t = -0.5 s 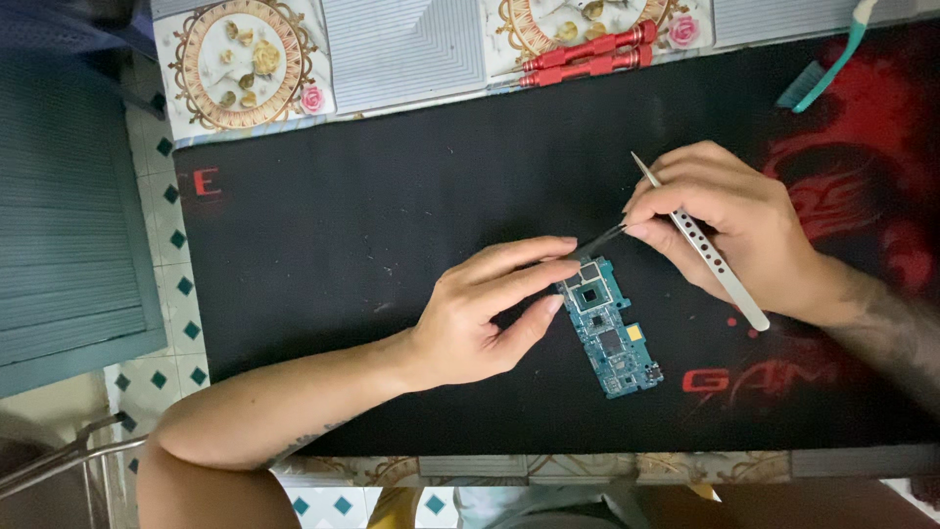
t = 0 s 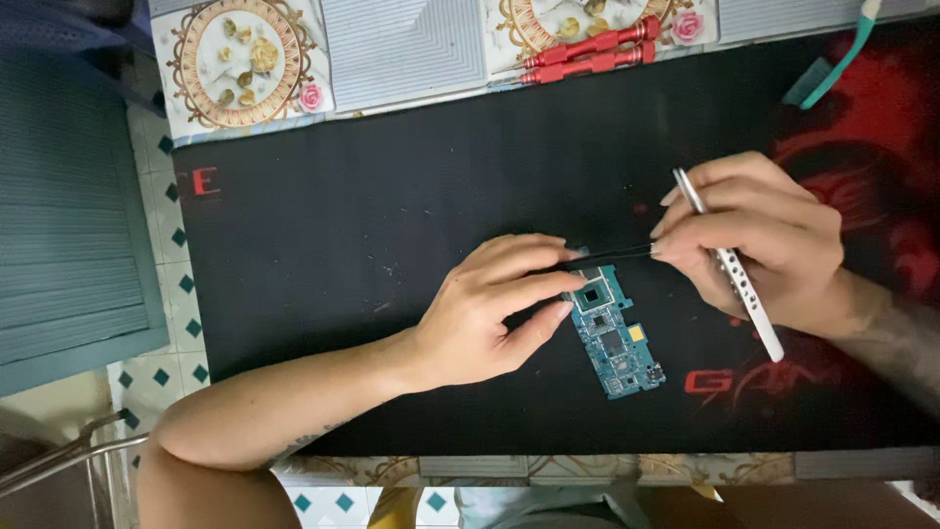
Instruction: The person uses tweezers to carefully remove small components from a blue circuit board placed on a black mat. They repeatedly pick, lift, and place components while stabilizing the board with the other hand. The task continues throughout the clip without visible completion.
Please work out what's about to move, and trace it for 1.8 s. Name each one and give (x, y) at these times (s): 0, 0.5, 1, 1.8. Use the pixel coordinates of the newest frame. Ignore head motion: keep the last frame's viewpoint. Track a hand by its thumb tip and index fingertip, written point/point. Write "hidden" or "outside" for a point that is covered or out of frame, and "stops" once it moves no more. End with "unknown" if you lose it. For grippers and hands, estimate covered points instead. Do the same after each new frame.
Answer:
silver perforated tweezers: (730, 266) (704, 260) (648, 341) (713, 281)
thin flat black piece: (595, 257) (566, 258) (556, 272) (540, 293)
right hand: (656, 243)/(664, 245) (626, 242)/(631, 236) (569, 314)/(594, 300) (600, 259)/(618, 257)

